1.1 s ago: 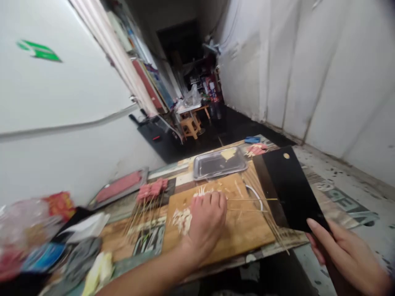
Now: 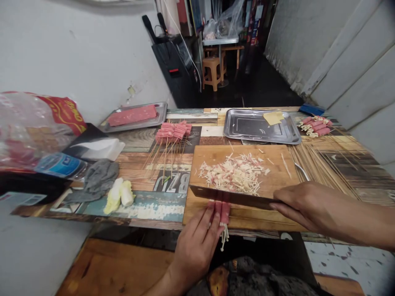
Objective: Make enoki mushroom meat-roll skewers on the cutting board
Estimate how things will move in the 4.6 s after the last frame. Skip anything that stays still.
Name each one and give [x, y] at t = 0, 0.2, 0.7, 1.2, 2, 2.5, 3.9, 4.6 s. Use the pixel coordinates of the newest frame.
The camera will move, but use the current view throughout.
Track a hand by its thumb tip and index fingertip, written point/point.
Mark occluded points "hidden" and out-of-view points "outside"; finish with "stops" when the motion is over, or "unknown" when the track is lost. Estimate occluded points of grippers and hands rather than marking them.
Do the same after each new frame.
black cleaver: [233, 197] [233, 198] [211, 195] [259, 171] [329, 165] [322, 135] [229, 204] [231, 168]
bunch of enoki meat-roll skewers: [221, 212] [221, 212] [221, 213] [224, 218] [225, 223] [222, 208] [218, 220] [216, 219]
left hand: [219, 230]/[222, 215] [219, 230]/[221, 215] [219, 229]/[221, 215] [229, 228]/[232, 202] [224, 237]/[224, 232] [221, 217]/[228, 207] [219, 232]/[220, 221] [216, 231]/[224, 216]
right hand: [271, 205]/[286, 214] [270, 203]/[284, 212] [244, 194]/[252, 198] [300, 196]/[295, 198] [371, 205]/[377, 227] [371, 185]/[367, 199] [264, 211]/[276, 221] [263, 189]/[266, 193]

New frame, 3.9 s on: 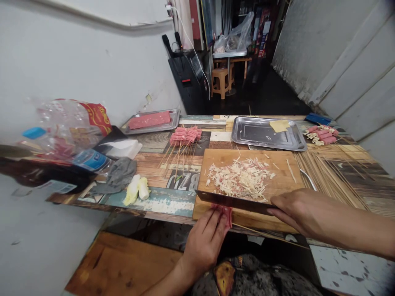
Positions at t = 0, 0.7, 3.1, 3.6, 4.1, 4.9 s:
black cleaver: [236, 202] [238, 169] hidden hidden hidden [241, 191]
bunch of enoki meat-roll skewers: hidden hidden [340, 135] [350, 132] [281, 157] [225, 206]
left hand: [226, 228]/[227, 218] [223, 227]/[231, 213] [351, 154]/[343, 155] [354, 141]/[351, 141] [312, 172]/[310, 170] [231, 226]/[232, 211]
right hand: [268, 209]/[280, 219] [267, 189]/[270, 194] unknown

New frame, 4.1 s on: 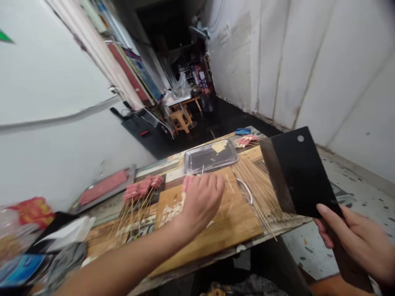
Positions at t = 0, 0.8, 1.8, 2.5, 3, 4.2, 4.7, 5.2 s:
black cleaver: hidden [178, 224] [175, 228] [198, 189] [225, 160] [180, 226] stops
bunch of enoki meat-roll skewers: [190, 183] [173, 245] [177, 244] [177, 240] hidden [177, 244] stops
left hand: [214, 184]/[216, 182] [181, 263]/[177, 247] [183, 263]/[180, 250] [193, 247]/[197, 231] [175, 231]/[178, 229] [175, 264]/[182, 242] stops

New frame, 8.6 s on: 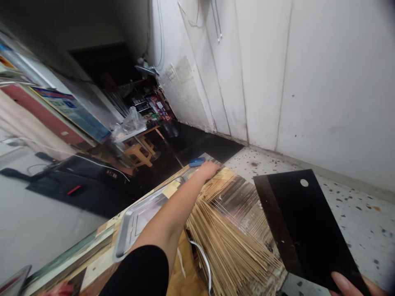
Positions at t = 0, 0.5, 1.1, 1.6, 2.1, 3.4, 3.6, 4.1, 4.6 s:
bunch of enoki meat-roll skewers: [213, 166] [193, 165] [138, 295] hidden outside outside outside outside outside
left hand: [216, 170]/[218, 172] [190, 155]/[195, 156] outside outside outside outside outside outside outside

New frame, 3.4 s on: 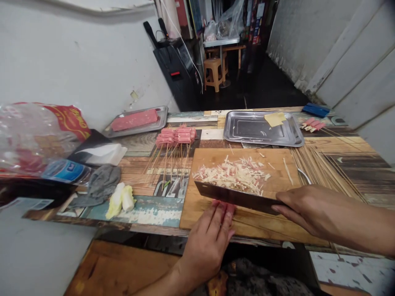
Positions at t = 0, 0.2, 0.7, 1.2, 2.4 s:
black cleaver: [238, 197] [235, 198] [246, 164] [290, 179] [241, 206]
bunch of enoki meat-roll skewers: [224, 208] [224, 209] [228, 215] [226, 213] [222, 217]
left hand: [231, 231]/[232, 212] [232, 232]/[232, 212] [228, 227]/[231, 204] [230, 229]/[229, 215] [226, 241]/[231, 228]
right hand: [274, 207]/[286, 217] [267, 204]/[279, 214] [282, 186]/[282, 191] [336, 216]/[335, 227] [283, 233]/[293, 243]

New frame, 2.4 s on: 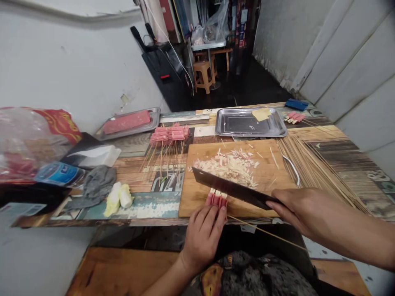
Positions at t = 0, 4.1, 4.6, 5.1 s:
black cleaver: [233, 188] hidden hidden [257, 173]
bunch of enoki meat-roll skewers: [295, 118] [313, 113] [273, 146] [207, 201]
left hand: [222, 222]/[226, 210] [319, 120]/[315, 121] [330, 136]/[334, 133] [235, 216]/[243, 203]

